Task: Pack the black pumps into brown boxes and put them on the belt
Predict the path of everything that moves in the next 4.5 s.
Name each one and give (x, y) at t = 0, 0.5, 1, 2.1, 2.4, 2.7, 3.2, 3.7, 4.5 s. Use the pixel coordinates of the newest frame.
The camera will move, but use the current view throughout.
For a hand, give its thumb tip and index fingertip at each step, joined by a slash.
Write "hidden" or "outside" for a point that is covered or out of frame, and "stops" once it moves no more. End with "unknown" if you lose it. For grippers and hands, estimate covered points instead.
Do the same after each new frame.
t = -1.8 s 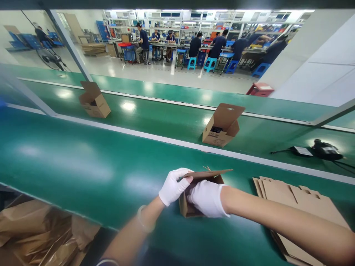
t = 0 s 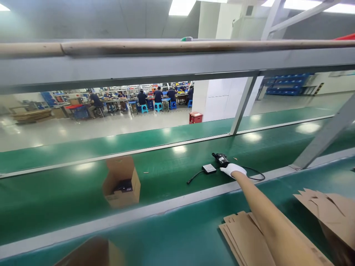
brown cardboard box: (92, 255) (92, 255) (92, 255) (92, 255) (92, 255) outside (116, 260) (117, 230) outside
black pump with cable: (222, 160) (209, 166) hidden hidden hidden hidden outside outside hidden
right hand: (219, 168)/(227, 169) (209, 167)/(210, 170) outside unknown

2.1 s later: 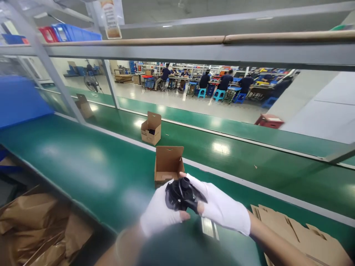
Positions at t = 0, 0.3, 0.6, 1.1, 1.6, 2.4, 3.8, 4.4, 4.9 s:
brown cardboard box: (169, 167) (169, 167) (170, 171) (176, 169) (176, 158) (171, 170) (172, 168) (175, 171) (217, 143)
black pump with cable: (181, 194) (158, 174) (157, 155) (153, 164) (158, 166) (173, 171) (161, 167) (172, 159) (217, 143)
left hand: (195, 215)/(190, 187) (178, 196)/(168, 168) (156, 173)/(155, 160) (161, 175)/(160, 163) (165, 168)/(161, 158) (170, 186)/(176, 175) (178, 197)/(179, 190) (165, 196)/(168, 177) (200, 160)/(195, 157)
right hand: (189, 204)/(178, 173) (182, 185)/(173, 164) (168, 161)/(166, 155) (172, 165)/(170, 168) (165, 177)/(165, 180) (194, 219)/(185, 209) (172, 181)/(171, 181) (180, 191)/(175, 189) unknown

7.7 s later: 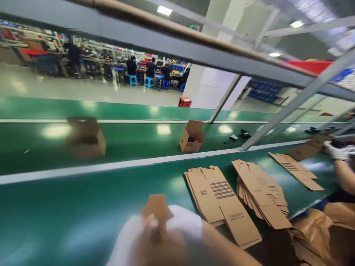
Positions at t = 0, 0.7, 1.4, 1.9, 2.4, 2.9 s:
brown cardboard box: (158, 222) (155, 251) (121, 212) (124, 239) (134, 238) (128, 222)
left hand: (148, 257)/(153, 214) outside/(141, 216) (96, 184)/(111, 182) (125, 220)/(132, 214) (129, 215)/(135, 215) (119, 201)/(125, 202)
right hand: (166, 233)/(151, 223) (150, 255)/(152, 237) (152, 243)/(134, 247) (151, 211)/(141, 212) (149, 191)/(151, 198) (153, 164)/(153, 168)

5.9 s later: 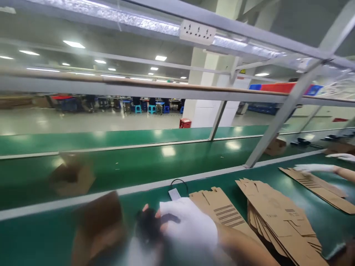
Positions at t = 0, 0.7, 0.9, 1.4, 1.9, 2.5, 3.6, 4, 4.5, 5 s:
brown cardboard box: (100, 229) (100, 229) (100, 229) (100, 229) (107, 224) (114, 220) (112, 219) (113, 219) (115, 219) (117, 218)
black pump with cable: (149, 228) (31, 263) outside outside (86, 223) (88, 238) (108, 236) (103, 241) (94, 241) (96, 235)
left hand: (160, 248)/(152, 210) outside/(32, 234) outside/(99, 240) outside/(81, 237) (81, 249)/(73, 225) (83, 248)/(81, 222) (117, 252)/(113, 222) (113, 250)/(112, 226) (109, 259)/(112, 250) (106, 258)/(112, 256)
right hand: (162, 221)/(158, 214) (171, 253)/(166, 251) (136, 231)/(131, 235) (89, 264)/(84, 234) (90, 221)/(90, 209) (90, 247)/(96, 244) outside (119, 203)/(125, 193) (113, 219)/(113, 221) (116, 237)/(117, 232)

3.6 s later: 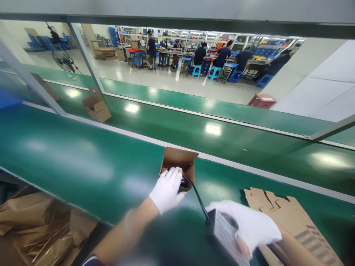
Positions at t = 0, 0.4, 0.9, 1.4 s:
black pump with cable: (182, 180) (181, 181) (172, 176) (172, 174)
left hand: (184, 192)/(182, 171) (179, 188)/(180, 173) (178, 193)/(179, 188) (174, 190)/(178, 191)
right hand: (248, 250)/(213, 225) (203, 164)/(204, 156) (183, 169)/(181, 170) (183, 182)/(182, 179)

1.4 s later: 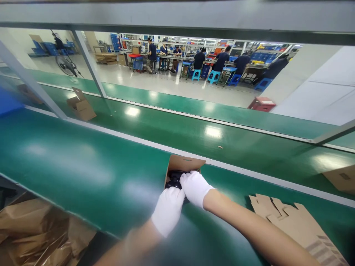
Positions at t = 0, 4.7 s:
left hand: (178, 197)/(181, 198) outside
right hand: (187, 189)/(186, 185) (238, 248)/(234, 235)

